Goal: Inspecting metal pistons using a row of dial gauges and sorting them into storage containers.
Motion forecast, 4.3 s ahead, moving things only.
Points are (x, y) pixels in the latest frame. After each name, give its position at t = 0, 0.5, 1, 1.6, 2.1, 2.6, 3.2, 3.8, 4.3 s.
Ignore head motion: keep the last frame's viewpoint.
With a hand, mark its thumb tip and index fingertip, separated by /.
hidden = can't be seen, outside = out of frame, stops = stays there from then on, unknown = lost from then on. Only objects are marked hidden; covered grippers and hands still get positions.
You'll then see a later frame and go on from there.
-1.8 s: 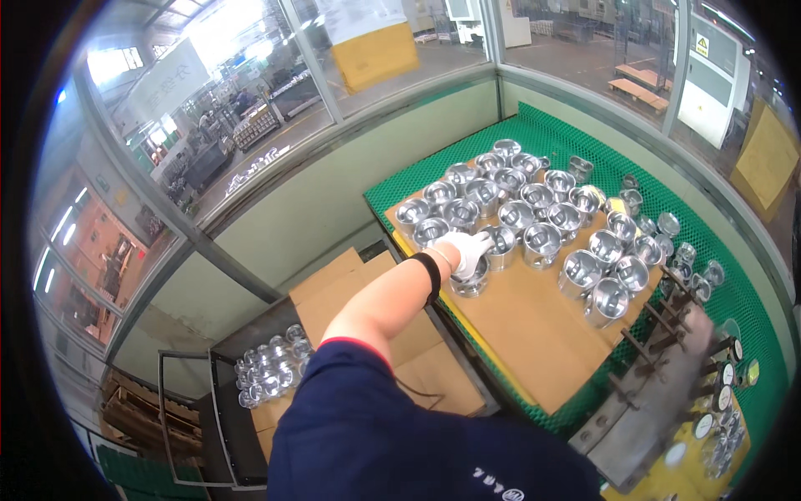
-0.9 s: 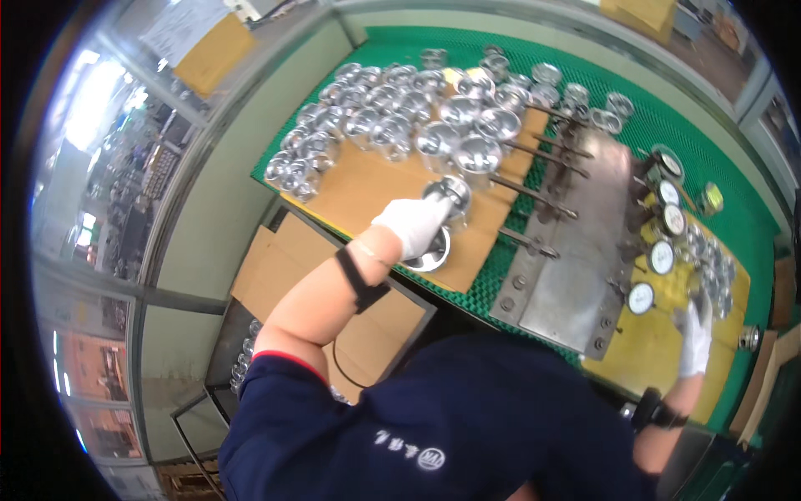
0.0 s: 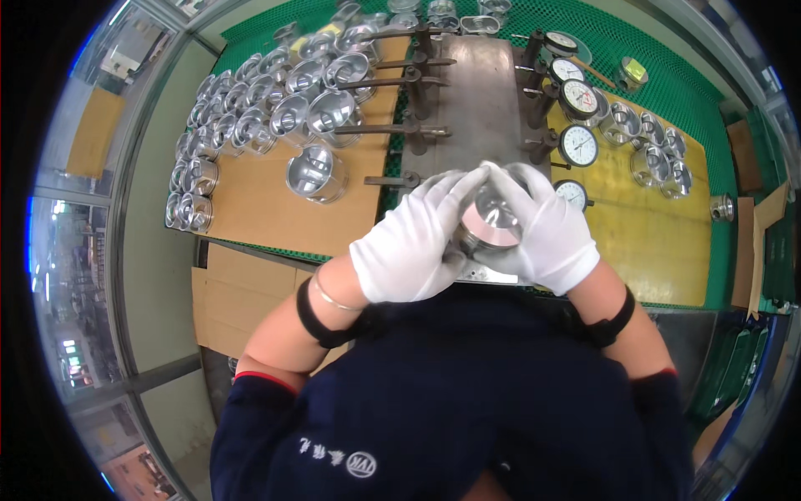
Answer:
shiny metal piston: (492, 219) (492, 190) (490, 182) (487, 180) (572, 253) (614, 167) (625, 155) stops
shiny metal piston: (315, 174) (315, 174) (315, 174) (315, 174) (315, 174) (313, 178) (367, 200) (476, 211) (491, 181)
left hand: (460, 246)/(480, 169) (484, 231)/(487, 151) (486, 221)/(486, 140) (490, 221)/(484, 136) (473, 237)/(500, 178) (325, 199)/(315, 164) (325, 192)/(348, 180) (465, 245)/(476, 171) (484, 224)/(488, 142)
right hand: (486, 249)/(490, 167) (498, 262)/(516, 211) (496, 256)/(516, 209) (491, 256)/(514, 210) (592, 236)/(571, 198) (620, 169)/(615, 167) (562, 222)/(555, 167) (479, 240)/(487, 163) (497, 257)/(517, 212)

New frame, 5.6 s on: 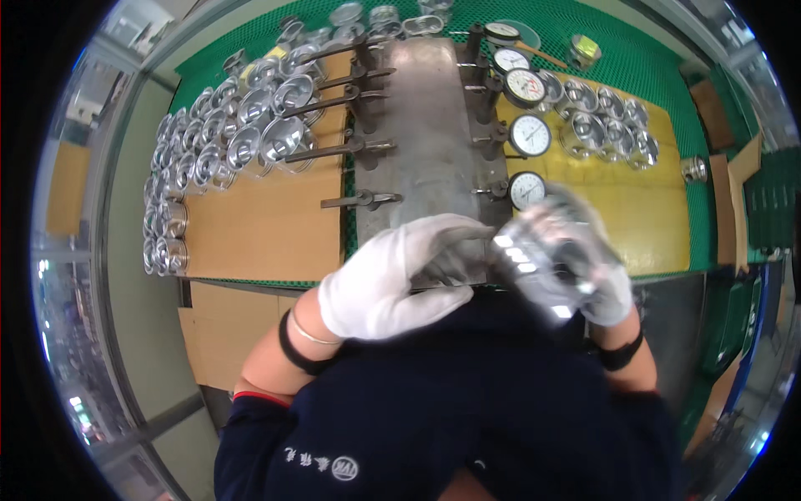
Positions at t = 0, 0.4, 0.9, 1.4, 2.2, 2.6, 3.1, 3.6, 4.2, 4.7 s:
shiny metal piston: (551, 263) (579, 161) (562, 138) (551, 127) stops
shiny metal piston: (189, 172) (189, 172) (189, 172) hidden hidden hidden (229, 246) (204, 294) (415, 233) (447, 198)
shiny metal piston: (213, 167) (213, 167) (213, 167) hidden hidden hidden (296, 245) (287, 247) stops
shiny metal piston: hidden hidden (215, 131) hidden hidden hidden (281, 191) stops
shiny metal piston: hidden hidden (189, 140) hidden hidden hidden (240, 197) stops
left hand: (454, 285)/(474, 231) (320, 274)/(320, 251) (239, 210)/(224, 193) unknown
right hand: (577, 260)/(553, 186) (586, 161)/(576, 164) (569, 134)/(563, 130) (634, 333)/(634, 323) (602, 320)/(600, 310) (611, 285)/(609, 268) (650, 161)/(642, 144) (491, 235)/(467, 199) (435, 257)/(414, 168) (463, 268)/(475, 216)

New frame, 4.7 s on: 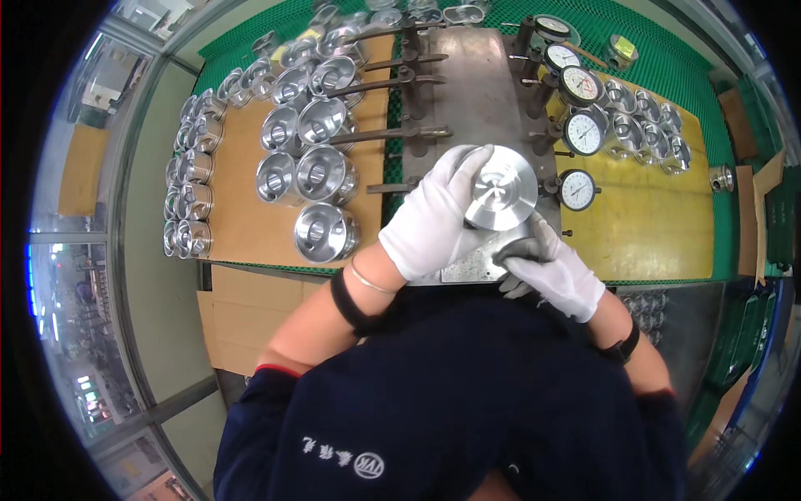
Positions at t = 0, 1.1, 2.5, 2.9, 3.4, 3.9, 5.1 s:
shiny metal piston: (498, 189) (499, 215) (683, 190) stops
shiny metal piston: (325, 233) (325, 233) (466, 207) (485, 215) (495, 181) (489, 176) (652, 193)
left hand: (491, 232)/(487, 150) (485, 206)/(492, 175) (447, 225)/(455, 195) (465, 252)/(469, 180) (498, 221)/(492, 143) (498, 218)/(485, 136) (345, 183)/(332, 166)
right hand: (509, 262)/(520, 209) (523, 254)/(535, 180) (518, 295)/(520, 159) (487, 252)/(492, 168) (508, 256)/(520, 204) (505, 254)/(518, 202) (660, 192)/(653, 190)

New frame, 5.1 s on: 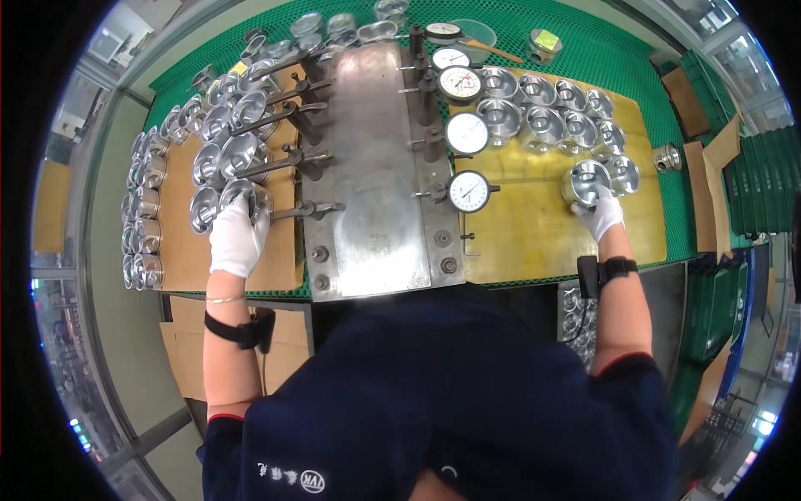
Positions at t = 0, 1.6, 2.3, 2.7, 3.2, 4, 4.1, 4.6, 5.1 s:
shiny metal piston: (245, 203) (385, 206) (382, 187) (382, 190) (561, 205) (556, 176) (563, 186) stops
shiny metal piston: (208, 209) (208, 209) (208, 209) (208, 209) hidden hidden hidden hidden (389, 243)
left hand: (263, 209)/(252, 194) (387, 246)/(370, 166) (385, 225)/(366, 148) (387, 226)/(364, 152) (235, 210)/(228, 180) (332, 132)/(337, 120) (372, 128)/(378, 121) (265, 145)/(280, 150) (345, 276)/(356, 256)
right hand: (594, 182)/(588, 181) (406, 269)/(423, 213) (400, 254)/(425, 207) (400, 258)/(423, 205) (576, 211)/(575, 184) (548, 195)/(550, 185) (555, 210)/(558, 196) (534, 226)/(534, 203) (361, 323)/(409, 169)

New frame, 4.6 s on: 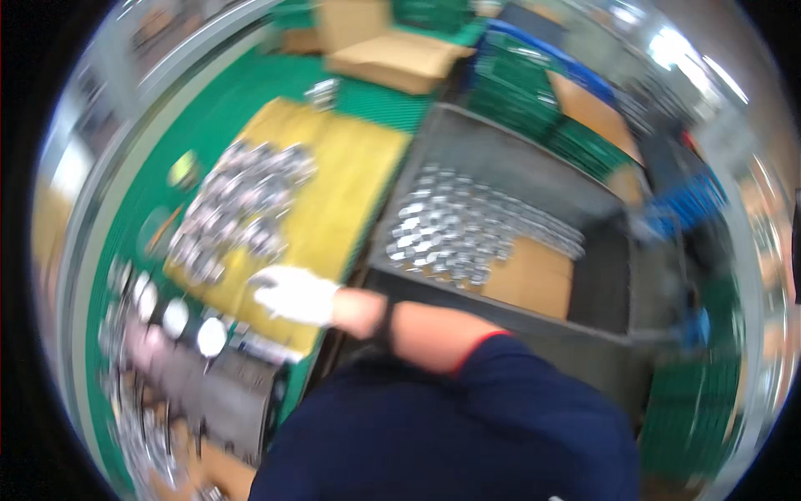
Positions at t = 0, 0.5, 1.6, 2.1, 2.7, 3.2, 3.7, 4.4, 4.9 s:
shiny metal piston: hidden (214, 420) (199, 389) (197, 390) (215, 403) (283, 281) (247, 282) stops
shiny metal piston: (168, 450) (168, 450) (168, 450) (168, 450) (168, 450) hidden hidden hidden outside
shiny metal piston: (144, 426) (144, 426) (144, 426) (144, 426) (144, 426) hidden hidden hidden (196, 479)
shiny metal piston: (143, 451) (143, 451) (143, 451) (143, 451) (143, 451) hidden hidden hidden (184, 492)
left hand: (167, 430)/(176, 423) (217, 448)/(215, 434) (227, 399)/(173, 381) (227, 398)/(172, 381) (235, 421)/(217, 390) (172, 457)/(148, 446) (141, 386)/(125, 375) (149, 389)/(155, 393) outside/(190, 484)
right hand: (257, 300)/(250, 284) (245, 460)/(174, 379) (253, 409)/(234, 366) (252, 409)/(233, 364) (237, 397)/(215, 365) (295, 276)/(282, 271) (247, 274)/(256, 272) (275, 275)/(280, 263) (218, 295)/(208, 278)

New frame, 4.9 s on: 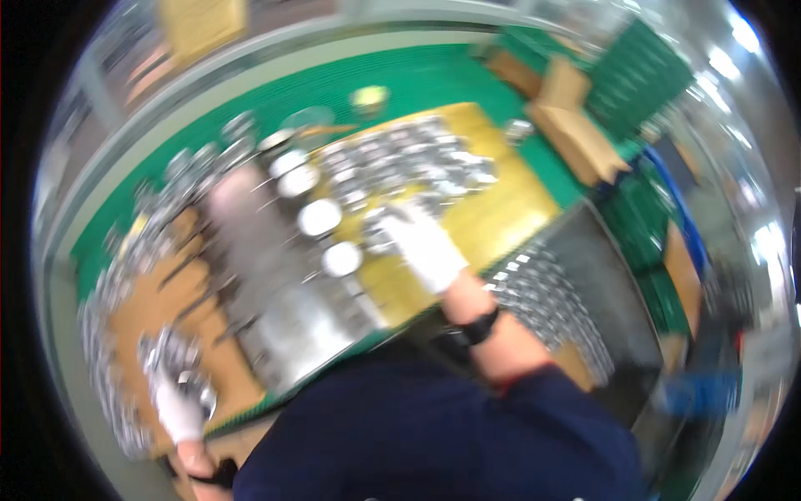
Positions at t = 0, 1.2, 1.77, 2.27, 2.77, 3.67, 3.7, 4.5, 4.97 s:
shiny metal piston: (194, 395) (288, 297) (283, 291) (281, 297) (477, 248) (460, 223) stops
shiny metal piston: (152, 327) (152, 327) (152, 327) (152, 327) (170, 347) (214, 385) (218, 379) (293, 309) (289, 289)
left hand: (187, 389)/(166, 350) (306, 326)/(266, 273) (304, 319)/(262, 265) (299, 316)/(265, 272) (184, 363)/(161, 344) (190, 386)/(196, 378) (197, 379)/(203, 369) (308, 338)/(268, 288) (305, 317)/(262, 268)
right hand: (382, 230)/(376, 209) (332, 338)/(330, 293) (329, 337)/(326, 289) (328, 339)/(324, 291) (486, 243)/(479, 242) (409, 237)/(399, 217) (370, 267)/(353, 245) (339, 339)/(325, 286) (328, 335)/(328, 289)

